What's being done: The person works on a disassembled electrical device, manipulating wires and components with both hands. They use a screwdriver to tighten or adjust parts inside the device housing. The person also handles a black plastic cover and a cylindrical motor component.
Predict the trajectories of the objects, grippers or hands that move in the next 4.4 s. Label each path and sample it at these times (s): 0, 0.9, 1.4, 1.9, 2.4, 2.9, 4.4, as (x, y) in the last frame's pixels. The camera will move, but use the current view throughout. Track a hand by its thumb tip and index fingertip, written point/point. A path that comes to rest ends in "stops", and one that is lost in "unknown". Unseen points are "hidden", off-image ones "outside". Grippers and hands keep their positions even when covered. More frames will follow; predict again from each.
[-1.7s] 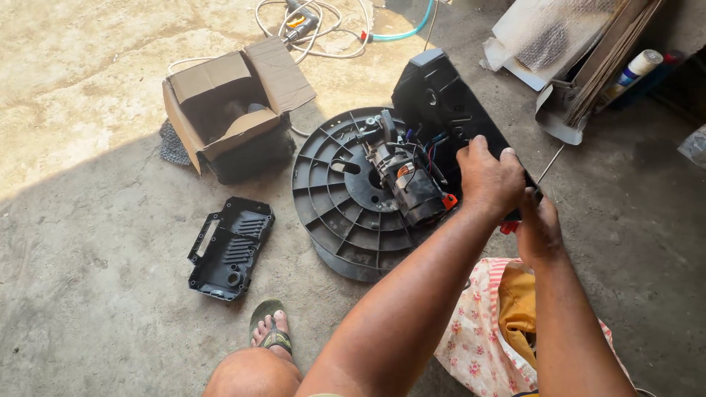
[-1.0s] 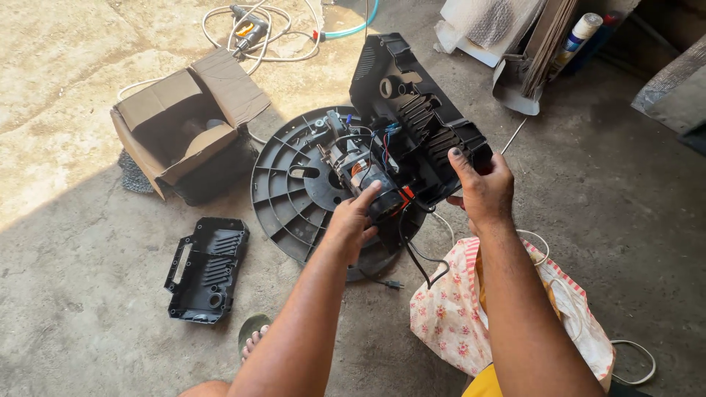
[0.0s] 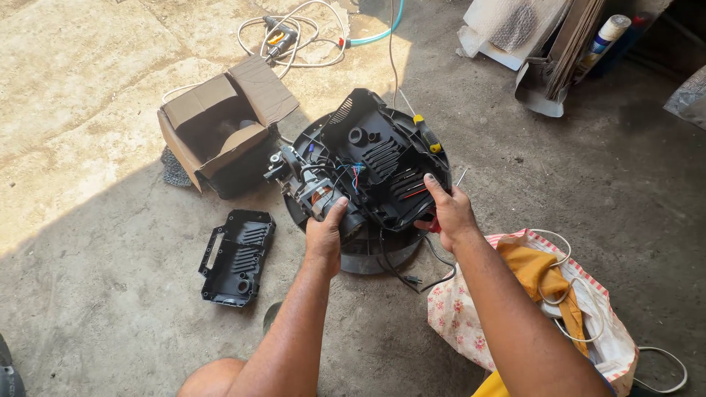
cylindrical motor and pump assembly: (318, 193) (315, 209) (315, 209) (329, 193) (335, 190) stops
red-handled screwdriver: (439, 218) (447, 212) (374, 252) (320, 249) (329, 239) (333, 239) (343, 235)
left hand: (342, 201)/(338, 200) (313, 227)/(337, 227) (356, 269)/(368, 274) (312, 258)/(317, 261) (319, 268)/(324, 271) (323, 251)/(333, 254) (335, 239)/(346, 253)
right hand: (429, 176)/(424, 182) (445, 197)/(435, 180) (387, 276)/(374, 250) (375, 224)/(390, 171) (373, 218)/(392, 167) (377, 228)/(391, 166) (375, 222)/(386, 170)

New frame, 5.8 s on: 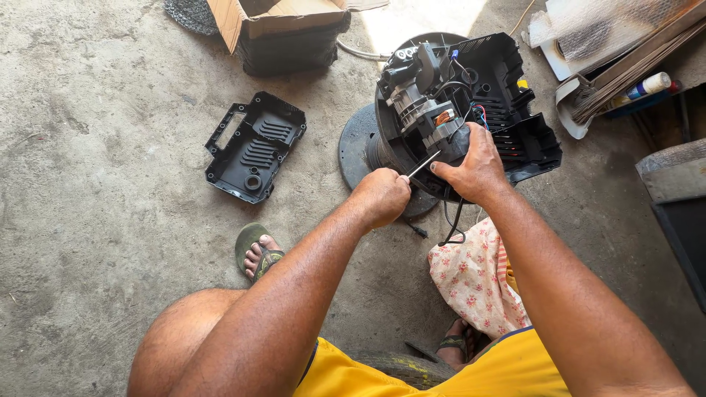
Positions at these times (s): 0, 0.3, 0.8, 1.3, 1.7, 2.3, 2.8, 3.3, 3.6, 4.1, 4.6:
red-handled screwdriver: (410, 175) (405, 172) (402, 174) (403, 174) (405, 178) (408, 179) (383, 167) (391, 149) (397, 134) (421, 100) (394, 104)
left hand: (406, 178)/(406, 196) (400, 175)/(398, 195) (396, 176)/(394, 197) (398, 176)/(397, 195) (401, 180)/(400, 197) (402, 182)/(399, 197) (377, 174)/(374, 180) (375, 153)/(374, 159) (380, 125)/(370, 126) (405, 69)/(389, 71) (379, 67)/(370, 57)

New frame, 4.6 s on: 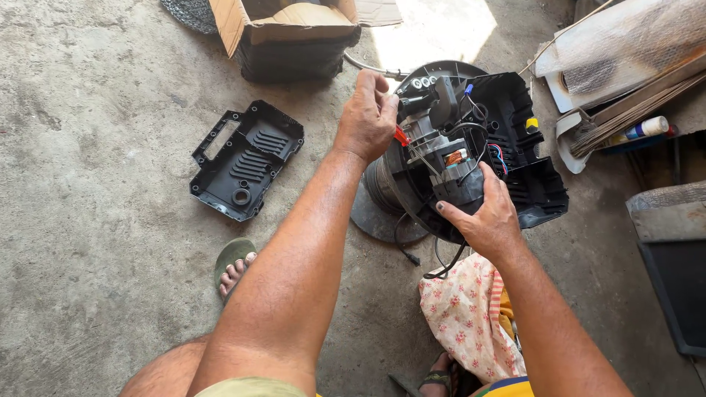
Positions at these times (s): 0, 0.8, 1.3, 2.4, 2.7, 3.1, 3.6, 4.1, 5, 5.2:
cylindrical motor and pump assembly: (445, 149) (448, 149) (447, 149) (444, 153) (441, 154) (442, 156) (443, 157) (440, 161) (423, 145) (425, 142)
red-handled screwdriver: (403, 139) (389, 112) (424, 155) hidden hidden hidden hidden hidden (367, 238) (380, 242)
left hand: (392, 98)/(383, 87) (408, 97)/(380, 82) (409, 90)/(387, 83) (421, 100)/(413, 92) (414, 111)/(401, 93) (420, 120)/(401, 95) (417, 123)/(403, 88) (413, 128)/(404, 96) (363, 211)/(349, 197) (375, 212)/(363, 197)
right hand: (441, 208)/(486, 162) (441, 204)/(485, 161) (441, 204)/(483, 162) (427, 207)/(477, 165) (424, 211)/(475, 165) (425, 212)/(478, 169) (425, 212)/(474, 172) (421, 214)/(472, 175) (422, 189)/(463, 168) (423, 188)/(463, 171)

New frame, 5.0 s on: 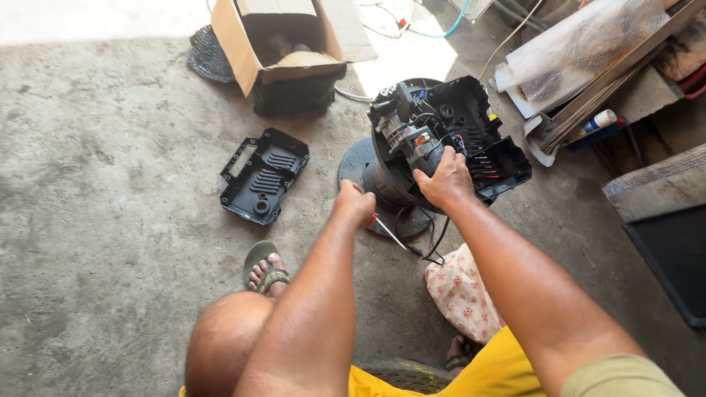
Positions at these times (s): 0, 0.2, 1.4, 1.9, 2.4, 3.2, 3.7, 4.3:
black plastic housing shell with power cord: (474, 138) (474, 138) (474, 138) (474, 138) (474, 138) (474, 138) (444, 141) (434, 147)
cylindrical motor and pump assembly: (410, 136) (411, 133) (384, 144) (371, 135) (372, 133) (372, 132) (377, 131) (374, 136)
red-handled screwdriver: (377, 221) (389, 222) (414, 186) (461, 148) (445, 143) (491, 165) (476, 177) (491, 167)
left hand: (370, 198)/(357, 189) (379, 195)/(368, 187) (383, 166)/(361, 172) (387, 158)/(368, 163) (372, 146)/(368, 156) (373, 142)/(366, 156) (381, 144)/(371, 158) (377, 140)/(368, 156)
right hand: (416, 172)/(448, 149) (417, 170)/(448, 151) (428, 189)/(419, 181) (465, 155)/(449, 153) (445, 153)/(437, 149) (478, 169)/(483, 171) (463, 178)/(466, 186) (479, 163)/(482, 170)

